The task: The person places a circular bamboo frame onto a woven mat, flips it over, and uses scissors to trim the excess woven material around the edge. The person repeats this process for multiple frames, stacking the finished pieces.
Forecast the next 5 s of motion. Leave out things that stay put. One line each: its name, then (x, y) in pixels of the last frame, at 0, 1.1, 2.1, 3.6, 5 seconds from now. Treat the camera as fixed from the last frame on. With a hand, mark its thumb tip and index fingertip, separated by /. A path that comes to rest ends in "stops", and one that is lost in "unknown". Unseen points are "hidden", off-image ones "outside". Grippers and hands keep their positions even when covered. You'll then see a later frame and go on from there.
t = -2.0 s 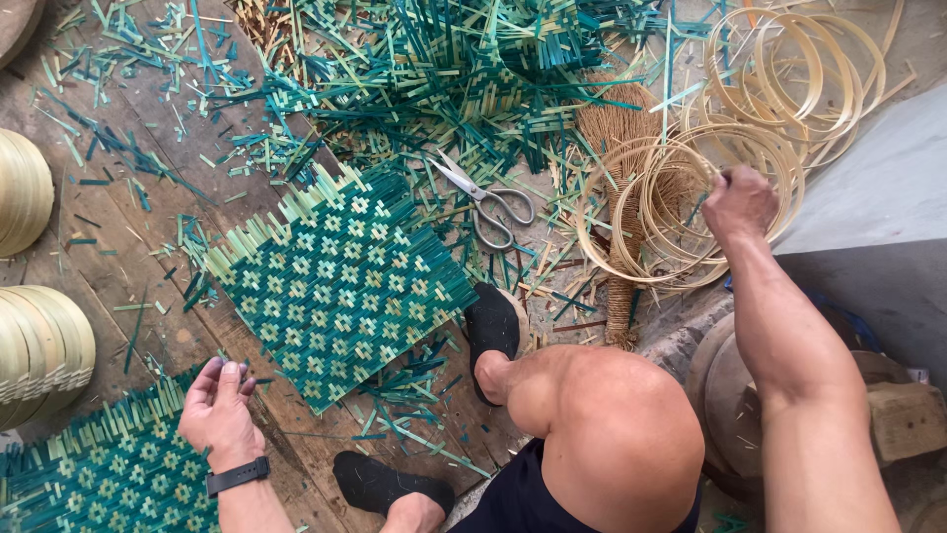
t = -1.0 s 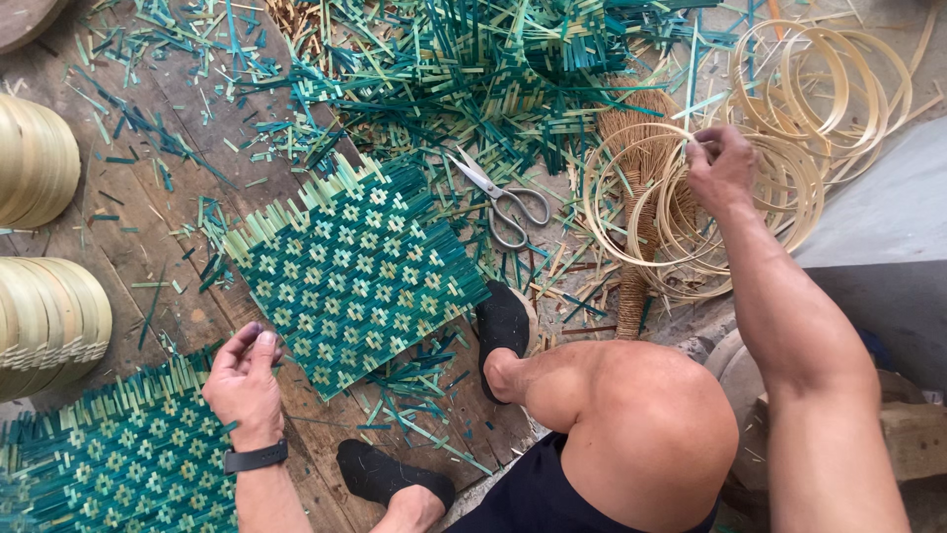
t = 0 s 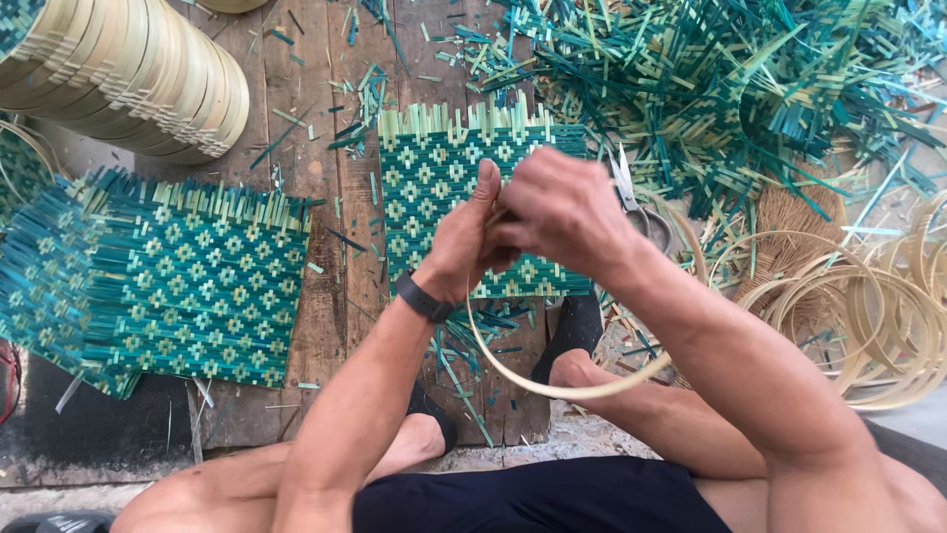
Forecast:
green patterned woven mat: (473, 204) (473, 204) (473, 204) (473, 205) (468, 235)
thin bamboo hoop: (574, 296) (464, 204) (464, 228) (471, 230) (472, 247)
left hand: (477, 170)/(509, 223) (367, 195)/(381, 199) (399, 235)/(388, 228) (442, 165)/(435, 161) (445, 175)/(438, 183)
right hand: (501, 223)/(515, 202) (539, 207)/(543, 188) (525, 211)/(530, 203) (453, 282)/(432, 230) (500, 173)/(508, 190)

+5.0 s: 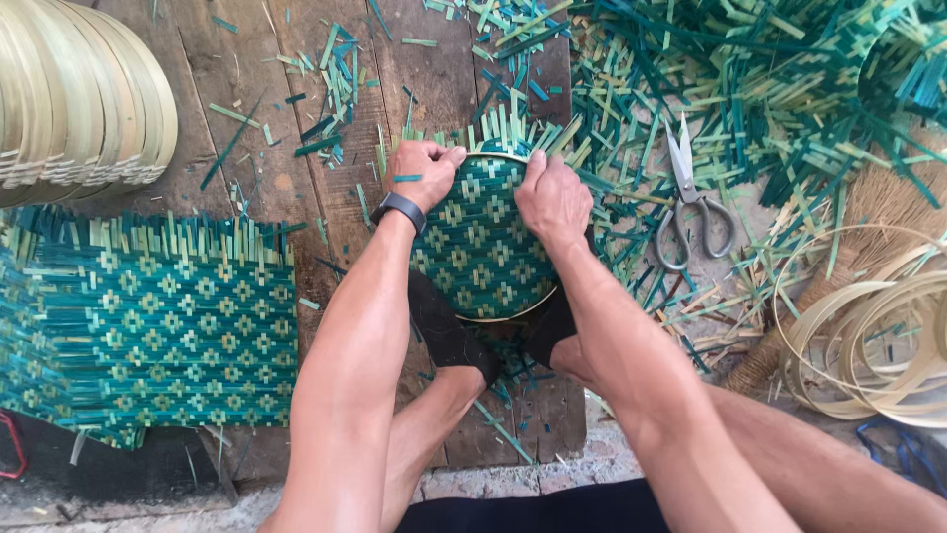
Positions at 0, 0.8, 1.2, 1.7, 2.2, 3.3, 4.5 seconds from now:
green patterned woven mat: (491, 234) (488, 246) (494, 256) (493, 251) (493, 243) (499, 204) (537, 271)
thin bamboo hoop: (496, 237) (488, 242) (498, 251) (501, 247) (496, 238) (498, 207) (536, 270)
round wooden mold with two cleats: hidden hidden hidden hidden hidden (498, 221) (536, 270)
left hand: (459, 153)/(450, 160) (460, 160)/(430, 142) (415, 229)/(410, 225) (413, 226)/(419, 250) (408, 235)/(405, 237) (352, 242)/(378, 225) (354, 268)/(318, 258)
right hand: (536, 154)/(545, 171) (479, 142)/(476, 127) (416, 208)/(453, 184) (413, 196)/(461, 177) (471, 185)/(489, 151) (635, 225)/(625, 206) (512, 303)/(526, 213)

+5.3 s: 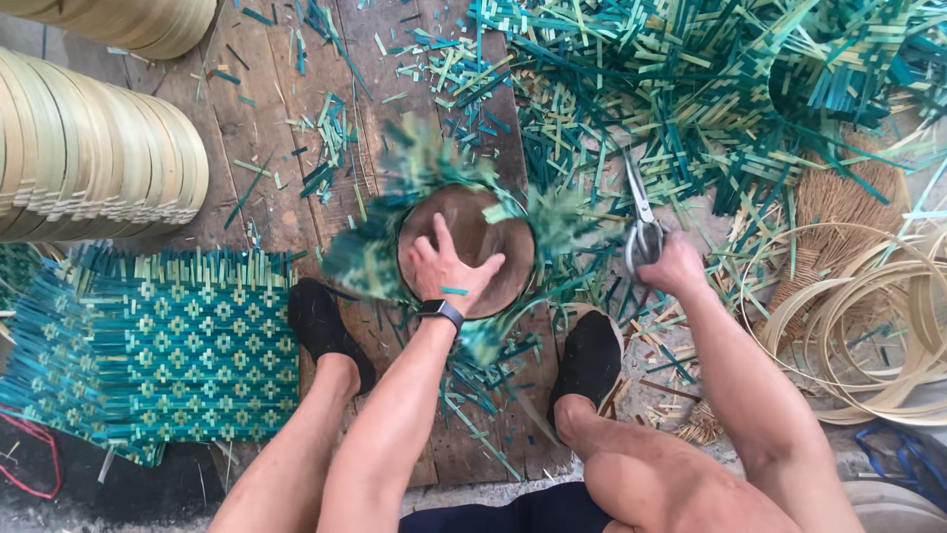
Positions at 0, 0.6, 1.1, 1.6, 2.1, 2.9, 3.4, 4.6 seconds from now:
green patterned woven mat: (462, 252) (459, 258) (463, 260) (467, 263) (469, 267) (471, 274) (469, 274) (464, 278)
thin bamboo hoop: (466, 252) (472, 257) (474, 259) (478, 264) (478, 272) (474, 279) (470, 278) (464, 278)
round wooden mold with two cleats: (466, 252) (472, 257) (474, 259) (478, 264) (478, 272) (474, 279) (470, 278) (464, 278)
grey metal scissors: (645, 219) (569, 260) (575, 234) (579, 224) (571, 223) (565, 221) hidden (517, 217)
left hand: (498, 263)/(434, 215) (510, 250)/(423, 232) (510, 261)/(430, 231) (509, 283)/(447, 224) (502, 300)/(460, 227) (473, 326)/(499, 248) (509, 303)/(454, 243) (498, 300)/(460, 238)
right hand: (643, 268)/(668, 247) (563, 281)/(598, 272) (586, 247)/(603, 234) (595, 238)/(611, 218) (594, 234)/(605, 213) (590, 237)/(599, 212) (593, 246)/(605, 228) (570, 219)/(568, 209)

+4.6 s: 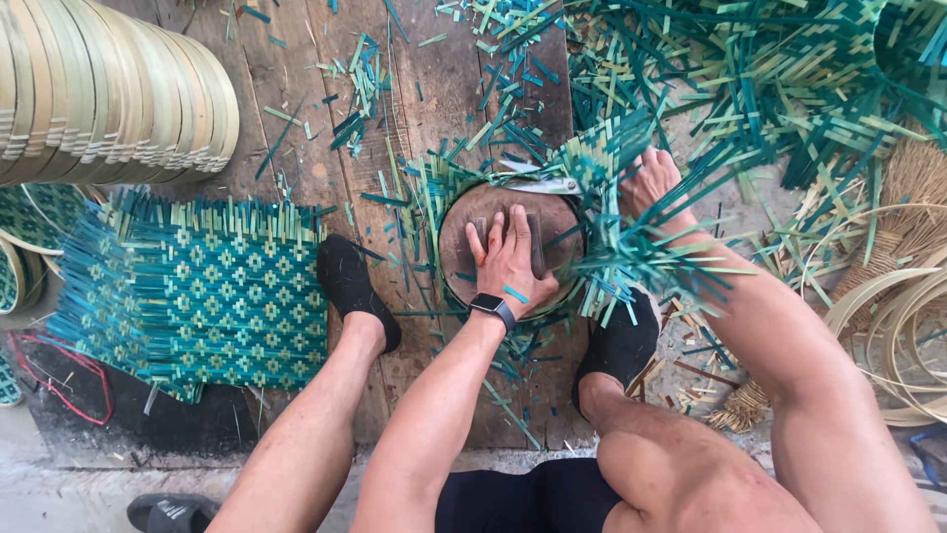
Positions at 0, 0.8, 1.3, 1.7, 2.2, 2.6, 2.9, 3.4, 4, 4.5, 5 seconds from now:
green patterned woven mat: (512, 249) (513, 247) (509, 250) (508, 254) (499, 254) (509, 258) (509, 258) (509, 258) (509, 258) (525, 263) (514, 265)
thin bamboo hoop: (512, 249) (513, 247) (509, 250) (508, 254) (499, 254) (508, 257) (508, 257) (508, 257) (508, 261) (524, 264) (514, 265)
round wooden mold with two cleats: (512, 249) (513, 247) (509, 250) (508, 254) (499, 254) (509, 258) (509, 258) (509, 258) (509, 258) (524, 264) (514, 266)
grey metal scissors: (574, 185) (590, 188) (574, 189) (577, 189) (582, 193) (647, 141) (868, 46) (680, 234) (683, 172) stops
ragged green woven offcut: (629, 222) (675, 184) (677, 177) (667, 163) (655, 162) (647, 112) hidden hidden hidden hidden hidden
left hand: (546, 275)/(512, 206) (544, 276)/(485, 213) (526, 290)/(504, 208) (505, 299)/(524, 220) (530, 285)/(498, 212) (525, 297)/(510, 215) (535, 289)/(512, 216) (515, 239)/(494, 204) (523, 198)/(521, 185) (541, 197)/(537, 189) (453, 243)/(445, 239)
right hand: (633, 192)/(633, 180) (630, 178)/(634, 171) (606, 207)/(620, 175) (618, 194)/(624, 176) (617, 199)/(631, 175) (661, 167)/(686, 148) (809, 89)/(816, 107) (692, 253)/(706, 235) (645, 228)/(666, 204) (585, 251)/(595, 249) (578, 278)/(588, 268)

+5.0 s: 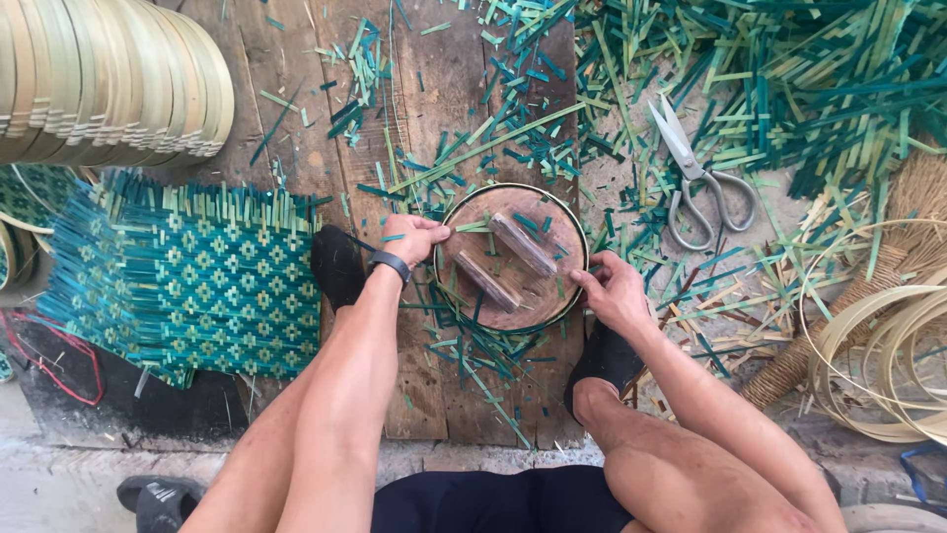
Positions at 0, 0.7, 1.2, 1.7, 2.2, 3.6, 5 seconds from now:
green patterned woven mat: (511, 258) (514, 228) (515, 237) (474, 240) (470, 215) outside outside
thin bamboo hoop: (511, 258) (514, 228) (515, 236) (483, 244) (470, 215) outside outside
round wooden mold with two cleats: (511, 258) (515, 226) (519, 230) (522, 239) (666, 218) (439, 241) (439, 241)
green patterned woven mat: (229, 284) (229, 284) (229, 284) (229, 284) (229, 284) (198, 294) outside
left hand: (449, 232)/(441, 228) (475, 281)/(471, 282) (446, 240)/(449, 241) (449, 226)/(445, 208) (455, 267)/(462, 268) (305, 292)/(278, 284) (178, 311)/(153, 311)
right hand: (576, 273)/(587, 262) (578, 257)/(588, 256) (525, 274)/(578, 193) (514, 286)/(553, 197) (675, 250)/(727, 168) (608, 250)/(605, 247) (615, 245)/(603, 248)

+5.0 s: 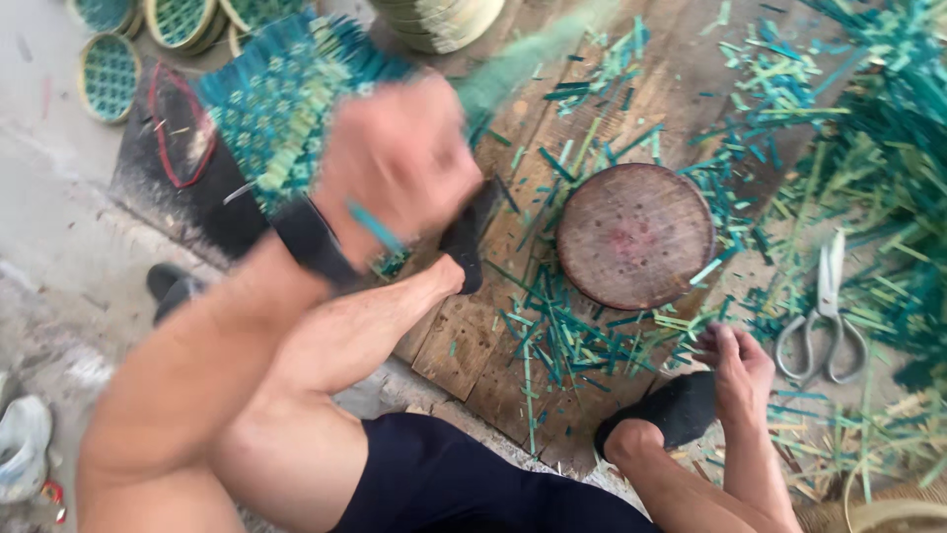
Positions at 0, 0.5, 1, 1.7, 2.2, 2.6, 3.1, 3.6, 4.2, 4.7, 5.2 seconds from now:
green patterned woven mat: (511, 74) (670, 234) (667, 228) (697, 231) stops
thin bamboo hoop: hidden hidden hidden outside (927, 387) (756, 401) (706, 409) (733, 330) (760, 304) (714, 284) (701, 243)
left hand: (445, 158)/(436, 146) (601, 315)/(601, 297) (554, 223)/(548, 211) (582, 204)/(561, 168) (856, 243)/(867, 249) (711, 240)/(715, 276) (682, 213)/(656, 280) (707, 203)/(699, 252) (678, 180)/(663, 220) (649, 163)/(628, 194) (604, 167)/(619, 183)
right hand: (727, 326)/(708, 323) (719, 298)/(713, 289) (729, 295)/(723, 288) outside outside (766, 310)/(788, 293) (688, 312)/(695, 291) (793, 249)/(845, 260) (891, 245)/(870, 254) (886, 274)/(865, 319) (845, 275)/(802, 272)

